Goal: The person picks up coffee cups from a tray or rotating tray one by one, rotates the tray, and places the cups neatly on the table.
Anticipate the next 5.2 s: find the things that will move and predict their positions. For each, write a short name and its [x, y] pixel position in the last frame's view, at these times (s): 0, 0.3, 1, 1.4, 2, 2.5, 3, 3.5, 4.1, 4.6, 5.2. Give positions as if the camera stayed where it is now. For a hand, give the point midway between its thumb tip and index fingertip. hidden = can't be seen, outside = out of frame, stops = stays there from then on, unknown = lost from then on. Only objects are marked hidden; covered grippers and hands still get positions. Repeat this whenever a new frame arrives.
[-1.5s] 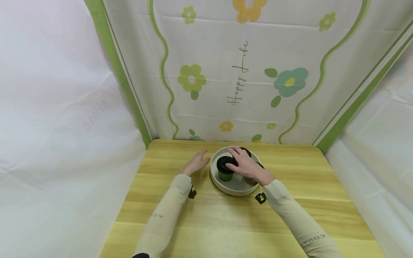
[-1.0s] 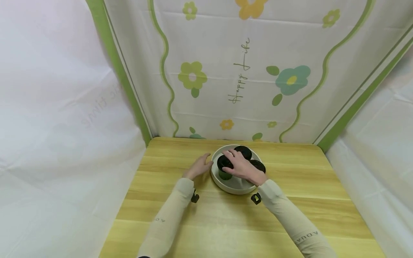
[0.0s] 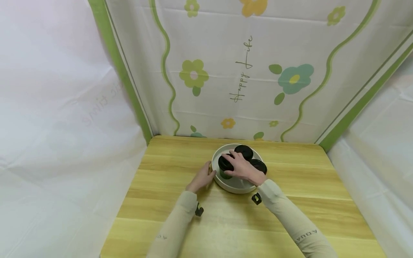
green coffee cup with black lid: [226, 166] [227, 166] [226, 165] [226, 165] [227, 163] [230, 161] [233, 158] [236, 160] [237, 167] [235, 175] [229, 190]
right hand: [224, 165] [223, 165] [222, 165] [222, 165] [224, 162] [226, 159] [229, 158] [232, 158] [234, 167] [231, 177] [224, 193]

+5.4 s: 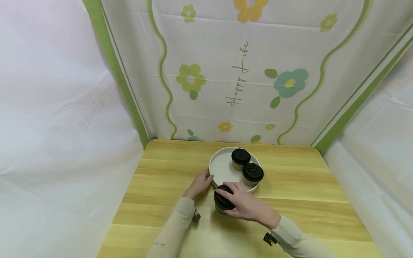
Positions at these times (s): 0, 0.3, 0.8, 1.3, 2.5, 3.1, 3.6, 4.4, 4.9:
green coffee cup with black lid: [224, 200] [222, 206] stops
left hand: [211, 173] [212, 173] [212, 173] [212, 174] [211, 172] [211, 172] [210, 171] [210, 166] [210, 164]
right hand: [220, 203] [217, 212] [216, 215] [217, 215] [217, 207] [222, 199] [225, 192] [228, 188] [229, 184]

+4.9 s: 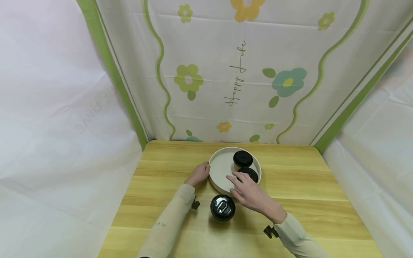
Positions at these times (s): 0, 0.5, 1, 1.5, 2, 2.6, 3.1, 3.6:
right hand: [228, 185] [231, 184] [231, 181] [233, 180] stops

